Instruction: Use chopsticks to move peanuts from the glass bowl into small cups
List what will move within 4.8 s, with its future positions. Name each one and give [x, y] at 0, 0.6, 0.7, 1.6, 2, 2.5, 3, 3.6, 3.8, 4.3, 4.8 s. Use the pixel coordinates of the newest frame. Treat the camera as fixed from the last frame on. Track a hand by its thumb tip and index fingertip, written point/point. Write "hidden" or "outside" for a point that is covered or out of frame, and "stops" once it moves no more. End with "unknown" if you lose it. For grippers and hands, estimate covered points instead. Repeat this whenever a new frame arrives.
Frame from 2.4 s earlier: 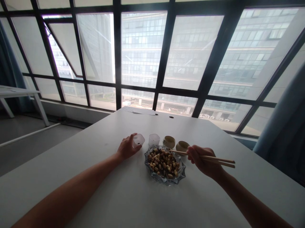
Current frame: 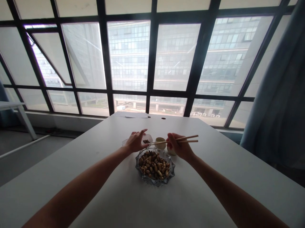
pair of wooden chopsticks: [173, 141] [182, 150] [182, 151] [177, 158] [176, 159] [180, 148] [182, 146] [183, 155] [184, 155] [186, 145] [186, 146]
left hand: [148, 145]/[148, 129] [139, 142]/[137, 138] [136, 145]/[133, 139] [131, 147]/[129, 140] [131, 147]/[129, 140] [131, 147]/[129, 140] [131, 148]/[129, 140] [131, 148]/[129, 140] [131, 148]/[129, 140] [131, 149]/[129, 140] [132, 151]/[132, 140]
right hand: [168, 134]/[168, 143] [174, 142]/[174, 151] [173, 145]/[175, 155] [165, 156]/[171, 164] [164, 158]/[170, 166] [173, 141]/[175, 149] [177, 138]/[178, 147] [169, 150]/[174, 161] [169, 151]/[174, 161] [177, 136]/[178, 145] [176, 137]/[177, 147]

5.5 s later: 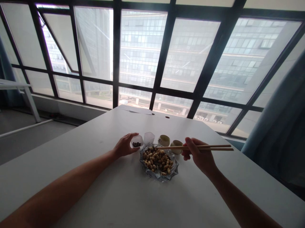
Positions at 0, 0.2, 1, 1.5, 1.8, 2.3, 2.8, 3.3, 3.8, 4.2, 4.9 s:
pair of wooden chopsticks: [195, 148] [186, 145] [180, 145] [187, 147] [184, 151] [181, 153] [186, 150] [184, 154] [195, 140] [195, 141] [190, 144]
right hand: [186, 138]/[184, 148] [176, 135]/[175, 145] [171, 135]/[172, 148] [179, 138]/[179, 149] [176, 144]/[179, 155] [173, 146]/[176, 156] [176, 143]/[181, 156] [172, 149]/[177, 159] [191, 129]/[189, 139] [189, 129]/[187, 140] [184, 134]/[183, 145]

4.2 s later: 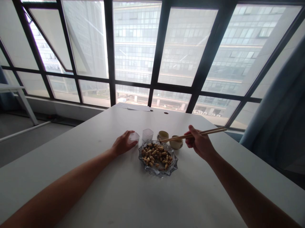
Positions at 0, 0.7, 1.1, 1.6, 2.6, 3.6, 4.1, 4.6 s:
pair of wooden chopsticks: [193, 135] [189, 139] [182, 151] [178, 153] [178, 150] [179, 149] [179, 149] [177, 130]
left hand: [136, 141]/[134, 133] [136, 141]/[134, 133] [136, 141]/[135, 133] [136, 141]/[135, 133] [135, 140]/[133, 130] [151, 137]/[150, 125] [149, 137]/[153, 126] [149, 138]/[152, 127]
right hand: [187, 124]/[186, 135] [182, 129]/[182, 140] [178, 139]/[181, 148] [178, 141]/[178, 151] [178, 140]/[177, 150] [179, 139]/[178, 151] [179, 139]/[177, 149] [175, 123]/[170, 130]

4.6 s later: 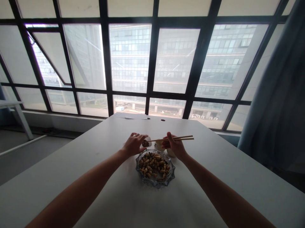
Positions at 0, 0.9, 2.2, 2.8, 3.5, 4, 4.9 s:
pair of wooden chopsticks: [171, 139] [178, 154] [174, 162] [171, 166] [177, 152] [179, 153] [179, 157]
left hand: [145, 148]/[148, 137] [132, 144]/[129, 140] [134, 151]/[130, 142] stops
right hand: [168, 132]/[164, 139] [172, 145]/[173, 155] [163, 157]/[167, 166] [158, 163]/[165, 170] [170, 146]/[172, 154] [169, 148]/[173, 157] [167, 153]/[171, 162]

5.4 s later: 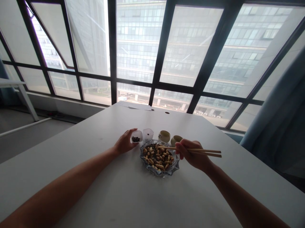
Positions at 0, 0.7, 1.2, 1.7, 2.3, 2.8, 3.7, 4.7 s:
pair of wooden chopsticks: [190, 150] [187, 148] [159, 138] [182, 147] [185, 144] [187, 146] [187, 149] [198, 138]
right hand: [176, 145]/[179, 155] [175, 140]/[176, 149] [149, 136]/[152, 141] [173, 139]/[176, 151] [175, 137]/[177, 147] [176, 139]/[181, 150] [174, 148]/[180, 157] [188, 130]/[186, 139]

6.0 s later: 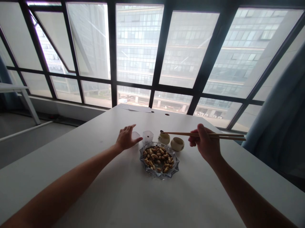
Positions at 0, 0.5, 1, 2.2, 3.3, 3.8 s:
pair of wooden chopsticks: [203, 135] [203, 135] [201, 136] [180, 142] [191, 142] [194, 158]
translucent hexagonal cup: [148, 137] [151, 133] [153, 133] [147, 135] stops
left hand: [142, 138]/[137, 125] [151, 138]/[155, 126] [151, 139]/[156, 127] [140, 134]/[137, 128] [137, 139]/[135, 131] [136, 140]/[135, 132]
right hand: [198, 124]/[191, 133] [200, 124]/[193, 133] [195, 126]/[188, 134] [171, 137]/[172, 148] [193, 131]/[186, 141] [188, 149]/[180, 155]

